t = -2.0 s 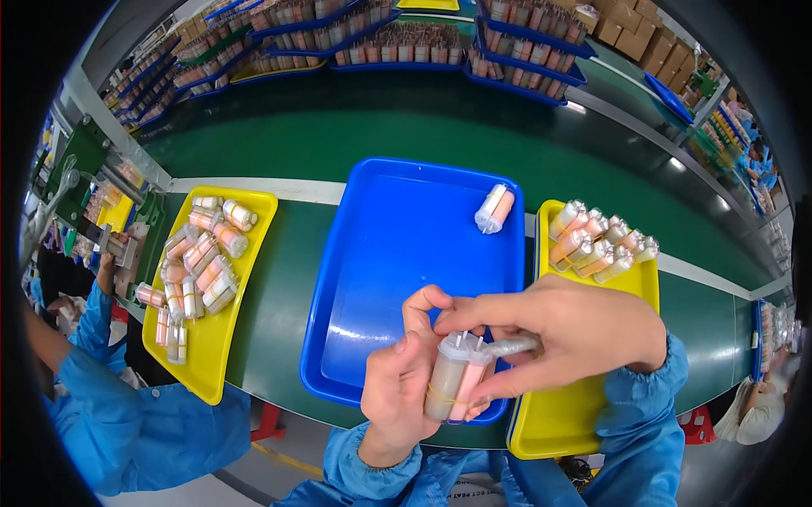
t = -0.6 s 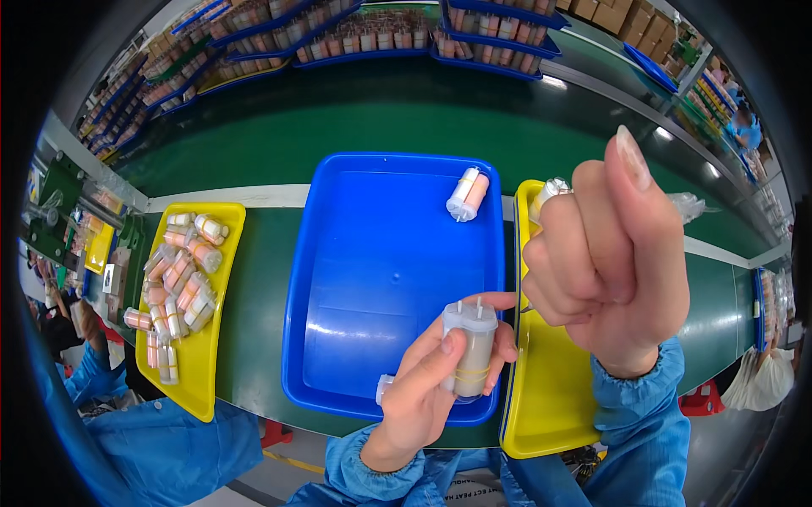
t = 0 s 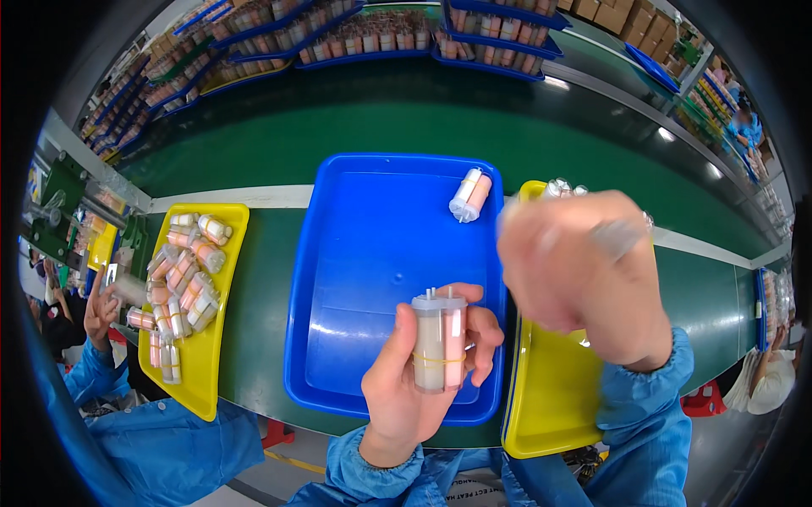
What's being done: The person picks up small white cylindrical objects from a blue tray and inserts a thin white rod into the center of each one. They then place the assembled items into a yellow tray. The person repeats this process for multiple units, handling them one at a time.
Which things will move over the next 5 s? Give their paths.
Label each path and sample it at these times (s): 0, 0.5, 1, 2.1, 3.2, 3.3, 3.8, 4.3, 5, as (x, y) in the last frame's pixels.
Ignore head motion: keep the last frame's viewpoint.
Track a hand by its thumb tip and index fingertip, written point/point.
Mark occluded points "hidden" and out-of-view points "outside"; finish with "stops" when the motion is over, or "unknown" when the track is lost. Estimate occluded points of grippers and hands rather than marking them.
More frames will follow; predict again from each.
banded bundle of three tubes with white cap: (439, 342) (384, 347) (425, 364) (574, 182) (620, 254) stops
banded bundle of three tubes with white cap: (413, 396) (413, 396) (413, 396) (413, 396) (415, 363) (408, 343) (421, 320) (396, 353) (394, 321)
gray wrapped tool with pointed tip: (606, 243) (451, 334) (469, 313) (671, 180) (679, 267) (702, 266) (489, 334) (498, 329) (608, 251)
left hand: (379, 305)/(468, 287) (322, 364)/(391, 255) (460, 376)/(421, 304) (408, 337)/(357, 277) (429, 379)/(415, 343) (417, 350)/(402, 310) (419, 349)/(394, 276) (364, 379)/(379, 272) (366, 322)/(403, 248)
right hand: (520, 237)/(536, 319) (423, 397)/(403, 333) (446, 363)/(402, 313) (594, 250)/(590, 133) (659, 263)/(666, 239) (675, 254)/(677, 235) (456, 362)/(439, 292) (467, 352)/(383, 296) (649, 158)/(625, 269)

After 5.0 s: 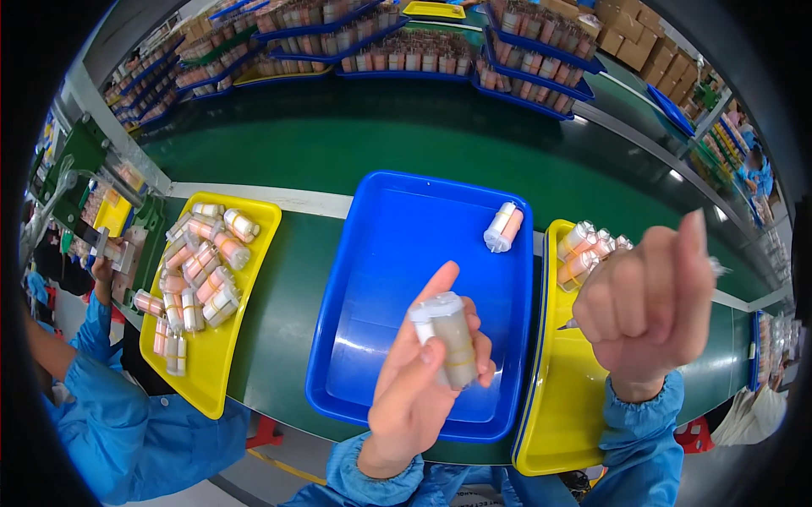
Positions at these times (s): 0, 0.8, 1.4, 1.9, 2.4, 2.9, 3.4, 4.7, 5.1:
banded bundle of three tubes with white cap: (445, 340) (524, 386) (514, 386) (408, 372) (426, 373) (422, 387) (384, 338) (416, 336) (419, 328)
gray wrapped tool with pointed tip: (644, 294) (634, 364) (610, 314) (501, 341) (500, 329) (492, 344) (488, 322) (479, 335) (480, 344)
left hand: (426, 340)/(453, 272) (480, 358)/(528, 339) (477, 359)/(521, 342) (346, 382)/(391, 314) (489, 412)/(410, 337) (488, 416)/(406, 352) (436, 362)/(382, 280) (409, 352)/(360, 280) (431, 364)/(342, 277)
right hand: (684, 224)/(655, 309) (760, 309)/(667, 419) (671, 212)/(658, 308) (448, 386)/(438, 358) (449, 383)/(438, 370) (447, 389)/(420, 368) (446, 351)/(449, 332) (450, 367)/(427, 273) (458, 367)/(419, 264)

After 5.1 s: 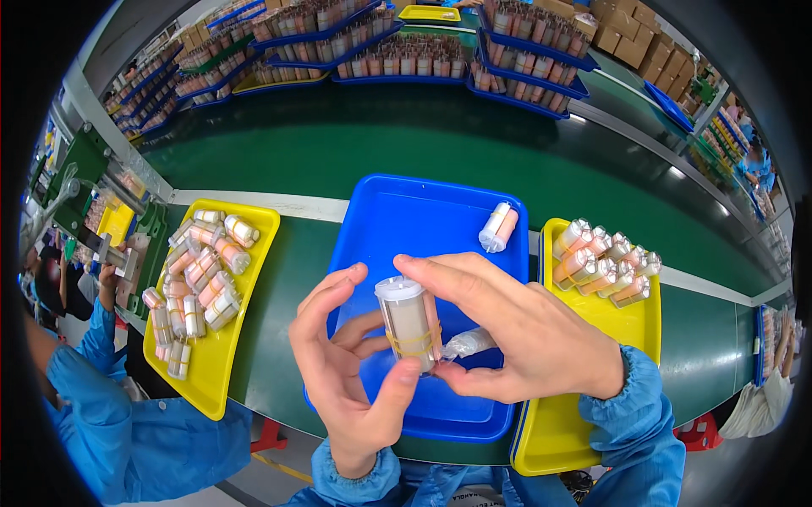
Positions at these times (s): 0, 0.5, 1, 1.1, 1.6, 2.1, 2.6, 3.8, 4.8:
banded bundle of three tubes with white cap: (410, 326) (428, 337) (430, 344) (429, 346) (423, 359) (407, 372) (414, 402) (460, 390) (644, 298)
gray wrapped tool with pointed tip: (472, 342) (489, 330) (485, 333) (485, 335) (483, 343) (475, 368) (481, 376) (509, 338) hidden
left hand: (423, 362)/(336, 278) (448, 392)/(385, 292) (455, 383)/(389, 308) (455, 385)/(389, 313) (460, 393)/(383, 333) (463, 424)/(391, 310) (465, 458)/(401, 344) (392, 418)/(482, 336) (380, 367)/(375, 299)
right hand: (451, 365)/(409, 264) (473, 372)/(411, 273) (478, 381)/(408, 288) (479, 384)/(410, 287) (474, 387)/(408, 292) (453, 397)/(418, 305) (457, 400)/(410, 326) (504, 359)/(443, 340) (628, 349)/(633, 282)

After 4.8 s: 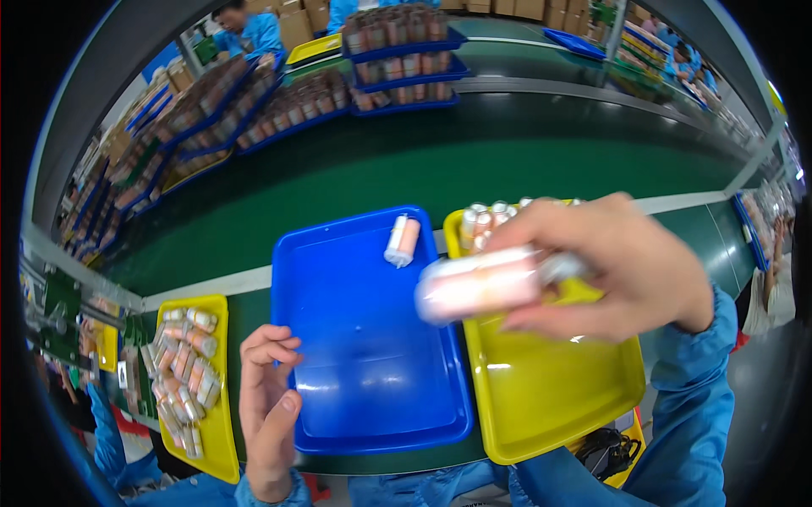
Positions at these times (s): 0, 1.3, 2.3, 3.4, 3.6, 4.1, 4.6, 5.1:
banded bundle of three tubes with white cap: (482, 285) (583, 252) stops
banded bundle of three tubes with white cap: (402, 240) (400, 386) (333, 374) (377, 383) (388, 395) (394, 400) (400, 393) (314, 394)
gray wrapped tool with pointed tip: hidden (530, 325) (477, 300) (467, 313) (461, 325) (475, 356) (449, 302) (378, 358)
left hand: (298, 400)/(287, 347) (407, 413)/(385, 354) (327, 372)/(354, 334) (334, 365)/(404, 332) (346, 363)/(422, 342) (352, 373)/(433, 352) (360, 368)/(439, 343) (272, 408)/(323, 329)
right hand: (524, 330)/(498, 261) (500, 360)/(481, 295) (413, 306)/(441, 337) (510, 185)/(516, 316) (511, 196)/(506, 330) (546, 226)/(518, 371) (453, 195)/(476, 299) (355, 407)/(349, 381)

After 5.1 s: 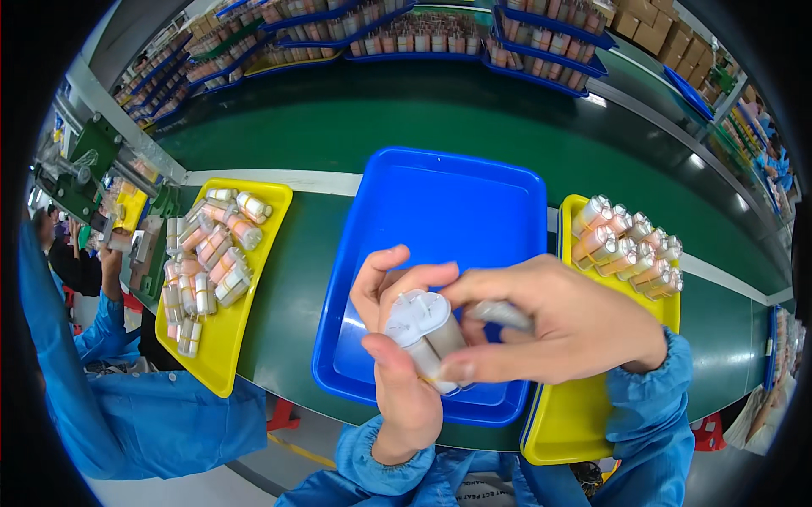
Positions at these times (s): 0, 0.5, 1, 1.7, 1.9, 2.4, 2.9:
banded bundle of three tubes with white cap: (428, 338) (441, 351) (444, 360) (442, 371) (450, 374) (452, 375) (444, 373)
gray wrapped tool with pointed tip: (501, 314) (499, 310) (495, 318) (488, 331) (481, 329) (471, 329) (468, 339)
left hand: (349, 341)/(430, 260) (497, 403)/(407, 316) (502, 418)/(394, 342) (499, 437)/(376, 337) (500, 431)/(410, 335) (499, 412)/(421, 338) (503, 424)/(390, 346)
right hand: (456, 365)/(448, 331) (445, 374)/(457, 358) (446, 386)/(456, 370) (446, 373)/(438, 379) (465, 354)/(438, 377) (464, 345)/(421, 374) (446, 375)/(416, 375)

